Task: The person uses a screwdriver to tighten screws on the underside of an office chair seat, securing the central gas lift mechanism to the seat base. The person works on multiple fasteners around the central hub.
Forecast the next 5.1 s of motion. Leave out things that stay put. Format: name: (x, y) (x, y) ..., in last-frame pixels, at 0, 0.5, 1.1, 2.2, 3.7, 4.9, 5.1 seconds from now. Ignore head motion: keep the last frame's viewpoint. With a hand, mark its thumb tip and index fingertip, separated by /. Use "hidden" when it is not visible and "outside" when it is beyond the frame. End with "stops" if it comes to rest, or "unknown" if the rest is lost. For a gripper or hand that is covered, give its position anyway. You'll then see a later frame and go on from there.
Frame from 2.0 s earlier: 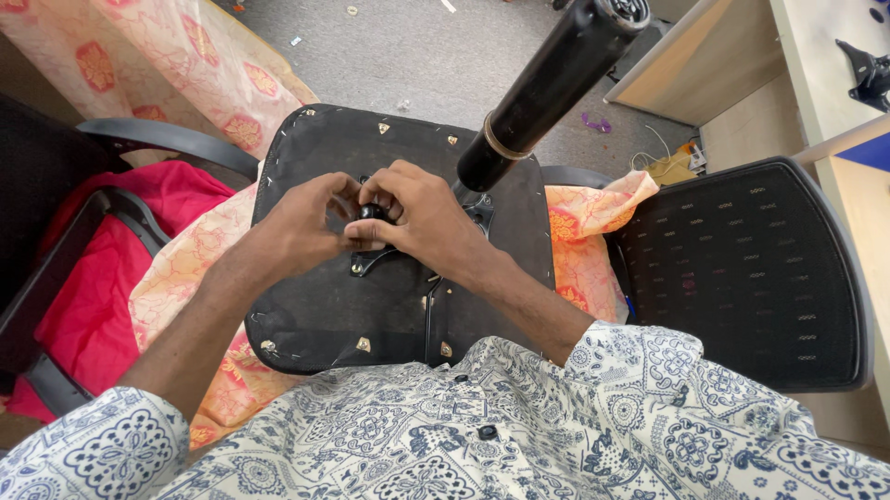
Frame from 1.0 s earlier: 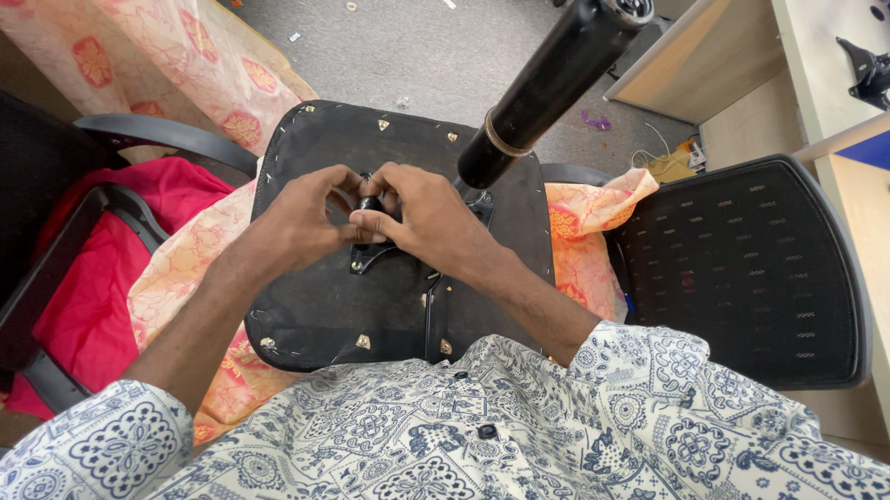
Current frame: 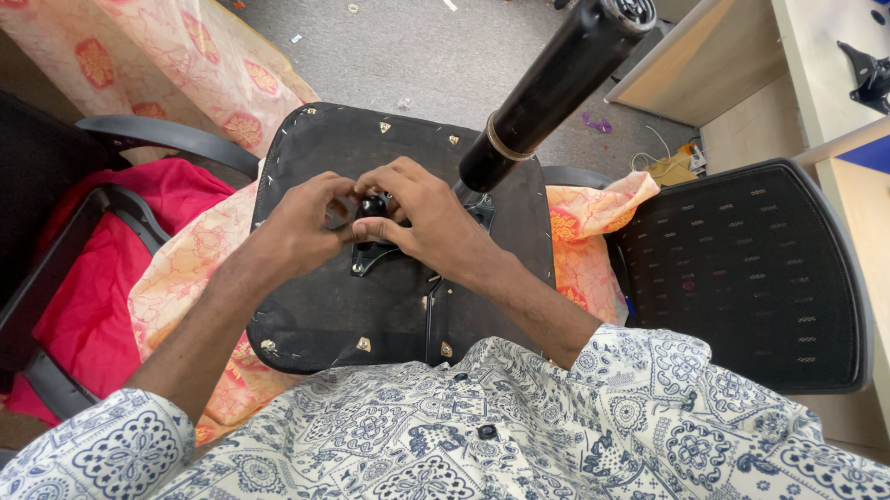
black-handled screwdriver: (371, 210) (374, 208) (371, 207) (369, 210) (379, 210) (436, 230) (483, 235)
left hand: (372, 233)/(364, 200) (378, 229)/(366, 198) (374, 229)/(360, 193) (380, 247)/(358, 197) (334, 242)/(340, 220) (318, 291)/(350, 265) (320, 298)/(345, 260)
right hand: (360, 228)/(360, 193) (355, 226)/(360, 192) (366, 211)/(354, 186) (370, 221)/(360, 195) (368, 227)/(378, 198) (417, 240)/(436, 223) (464, 246)/(478, 233)

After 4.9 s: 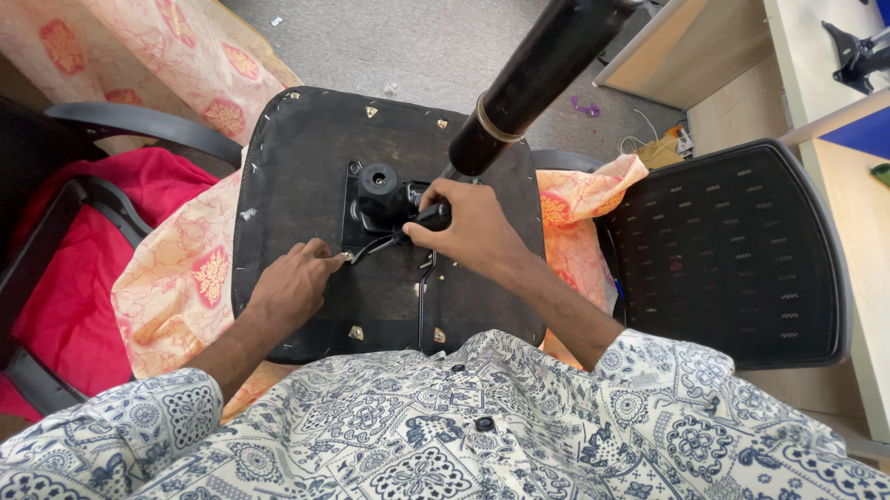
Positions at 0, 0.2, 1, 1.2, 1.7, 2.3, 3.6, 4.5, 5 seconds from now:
black-handled screwdriver: (430, 219) (477, 224) (493, 281) (493, 274) (494, 242) (505, 180) (397, 124) (384, 122) (378, 107)
silver screw: hidden (414, 248) hidden hidden hidden (355, 159) (363, 162) stops
left hand: (311, 284)/(343, 257) (314, 291)/(338, 252) (419, 265)/(416, 259) (411, 265)/(408, 259) (334, 226)/(344, 214) (347, 158)/(344, 152) (354, 168)/(362, 154) (354, 167)/(363, 152) (345, 162)/(355, 146)
right hand: (412, 231)/(430, 213) (458, 236)/(472, 223) (487, 297)/(492, 289) (484, 283)/(487, 280) (485, 265)/(503, 228) (492, 178)/(504, 172) (402, 136)/(407, 94) (379, 128)/(394, 98) (359, 109)/(370, 71)

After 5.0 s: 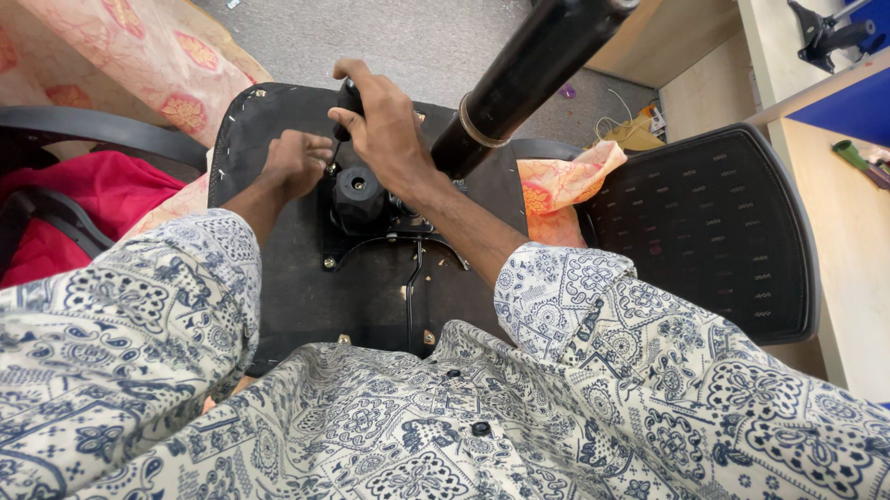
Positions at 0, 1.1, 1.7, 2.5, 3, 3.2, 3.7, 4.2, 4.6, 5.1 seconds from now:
silver screw: hidden hidden (307, 101) (319, 96) stops
left hand: (316, 163)/(325, 145) (344, 121)/(330, 93) (344, 119)/(328, 91) (351, 108)/(331, 81) (353, 108)/(335, 83) (352, 109)/(339, 79) (359, 105)/(332, 70) (358, 118)/(328, 79) (360, 107)/(342, 71) (360, 109)/(333, 73)
right hand: (326, 112)/(334, 71) (336, 94)/(334, 61) (347, 92)/(337, 60) (338, 95)/(351, 67) (338, 96)/(355, 67) (339, 87)/(330, 58) (342, 81)/(336, 51) (343, 97)/(350, 70) (350, 85)/(336, 58) (345, 86)/(347, 57)

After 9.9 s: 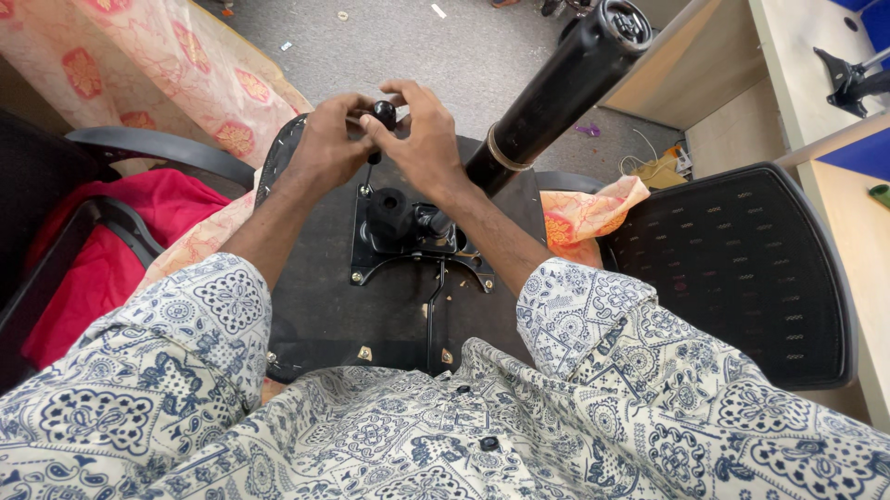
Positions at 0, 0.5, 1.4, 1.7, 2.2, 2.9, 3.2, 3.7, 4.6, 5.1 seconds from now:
right hand: (368, 119)/(383, 97) (374, 117)/(382, 96) (371, 116)/(389, 103) (380, 112)/(389, 100) (372, 118)/(386, 102) (376, 121)/(374, 90) (371, 129)/(385, 108) (368, 126)/(388, 108) (370, 129)/(389, 114) (367, 123)/(388, 107)

